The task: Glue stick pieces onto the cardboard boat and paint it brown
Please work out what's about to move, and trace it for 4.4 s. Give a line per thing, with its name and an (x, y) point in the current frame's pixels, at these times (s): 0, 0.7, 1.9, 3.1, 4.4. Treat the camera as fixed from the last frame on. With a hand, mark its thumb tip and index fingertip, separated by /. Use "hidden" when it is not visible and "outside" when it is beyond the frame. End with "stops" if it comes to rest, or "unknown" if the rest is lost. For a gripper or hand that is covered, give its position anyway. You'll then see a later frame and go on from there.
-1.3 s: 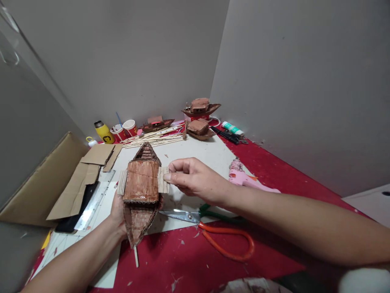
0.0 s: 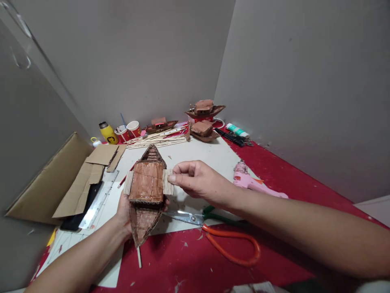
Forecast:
brown cardboard boat: (147, 192) (146, 191) (153, 183) (162, 177) (164, 176)
small ribbed cardboard panel: (168, 181) (176, 182) hidden hidden hidden
pink hot glue gun: (249, 180) (249, 180) (258, 173) hidden (199, 201)
left hand: (142, 182)/(158, 186) (146, 182)/(160, 182) (150, 171)/(161, 173) (161, 185)/(143, 163) (163, 185)/(146, 164)
right hand: (162, 181)/(178, 185) (174, 178)/(186, 182) (262, 179)/(258, 178) unknown

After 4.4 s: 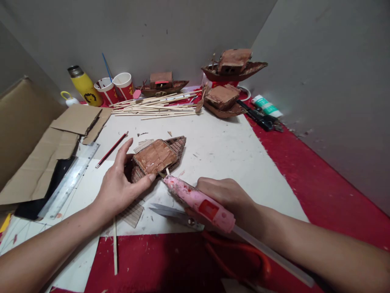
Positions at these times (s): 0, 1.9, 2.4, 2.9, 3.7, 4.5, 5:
small ribbed cardboard panel: hidden hidden hidden hidden (128, 131) (175, 198) (177, 201)
pink hot glue gun: (201, 204) hidden (223, 161) (223, 160) (226, 157) stops
left hand: (153, 174)/(131, 140) (130, 146)/(132, 146) (139, 151)/(144, 150) (143, 144)/(149, 140) (119, 131)/(123, 126) (172, 195)/(166, 182) (183, 209)/(176, 197)

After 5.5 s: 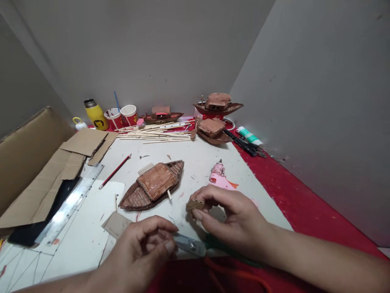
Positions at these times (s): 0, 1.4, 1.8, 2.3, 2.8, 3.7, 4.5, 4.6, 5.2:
small ribbed cardboard panel: (195, 207) (166, 193) stops
left hand: (178, 241)/(180, 236) (147, 197)/(145, 195) (148, 197)/(145, 196) (148, 197)/(145, 196) (148, 200)/(145, 196) (130, 190)/(127, 180) (151, 199)/(140, 173) stops
right hand: (193, 213)/(194, 215) (177, 197)/(171, 196) (177, 197)/(170, 196) (177, 196)/(169, 195) (183, 196)/(172, 192) (171, 186)/(184, 197) stops

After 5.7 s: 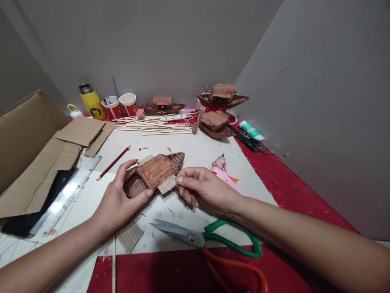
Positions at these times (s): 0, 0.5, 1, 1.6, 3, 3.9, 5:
brown cardboard boat: (154, 174) (154, 175) (154, 175) (154, 175) (151, 172) (208, 234) (151, 221)
small ribbed cardboard panel: (168, 185) (168, 185) (167, 185) (167, 185) (164, 183) (220, 275) (182, 197)
left hand: (152, 189)/(140, 163) (150, 189)/(138, 162) (150, 189)/(138, 162) (150, 189)/(137, 159) (143, 187)/(126, 153) (163, 259)/(146, 150) (129, 179)/(161, 192)
right hand: (171, 181)/(181, 189) (172, 181)/(182, 191) (170, 184)/(179, 189) (169, 183)/(178, 188) (200, 162)/(195, 159) outside/(225, 189) (259, 259)/(226, 217)

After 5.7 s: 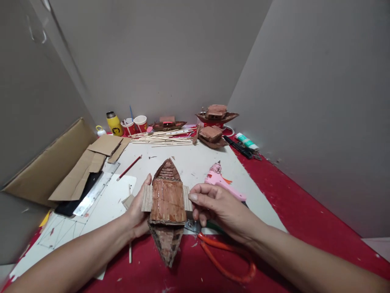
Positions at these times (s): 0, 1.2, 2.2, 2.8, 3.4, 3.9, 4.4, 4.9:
brown cardboard boat: (167, 208) (174, 190) (178, 184) (179, 185) (177, 185) (178, 184) (178, 187) (177, 188)
small ribbed cardboard panel: (187, 198) (186, 186) (188, 183) (189, 182) (189, 182) (189, 185) (190, 188) (189, 189)
left hand: (152, 174)/(179, 187) (183, 205)/(191, 169) (179, 197)/(192, 169) (179, 197)/(193, 169) (181, 197)/(189, 181) (182, 200)/(190, 182) stops
right hand: (186, 199)/(193, 203) (182, 182)/(192, 192) (191, 192)/(185, 191) (191, 188)/(184, 190) (193, 189)/(187, 189) (191, 181)/(191, 179) (189, 181)/(194, 183) (197, 192)/(198, 198)

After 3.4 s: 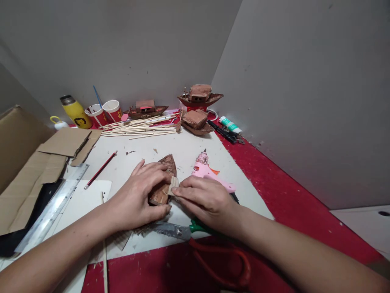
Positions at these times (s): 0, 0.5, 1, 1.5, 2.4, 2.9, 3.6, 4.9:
brown cardboard boat: (160, 190) (160, 190) (160, 193) (159, 194) (160, 189) (160, 189) (157, 175) (153, 195)
small ribbed cardboard panel: (173, 186) (174, 188) (175, 193) (174, 197) (175, 195) (173, 194) (174, 187) (156, 168)
pink hot glue gun: (206, 170) (206, 170) (206, 170) (206, 170) (206, 170) (206, 170) (206, 170) (237, 185)
left hand: (165, 205)/(173, 184) (167, 209)/(175, 185) (169, 212)/(177, 186) (168, 212)/(175, 186) (166, 208)/(173, 186) (165, 209)/(169, 188) (166, 202)/(176, 197) (153, 175)/(145, 172)
right hand: (179, 195)/(172, 196) (175, 184)/(175, 179) (173, 185)/(180, 184) (185, 200)/(186, 208) (175, 187)/(181, 187) (170, 185)/(176, 185) (169, 182)/(175, 184) (221, 195)/(221, 205)

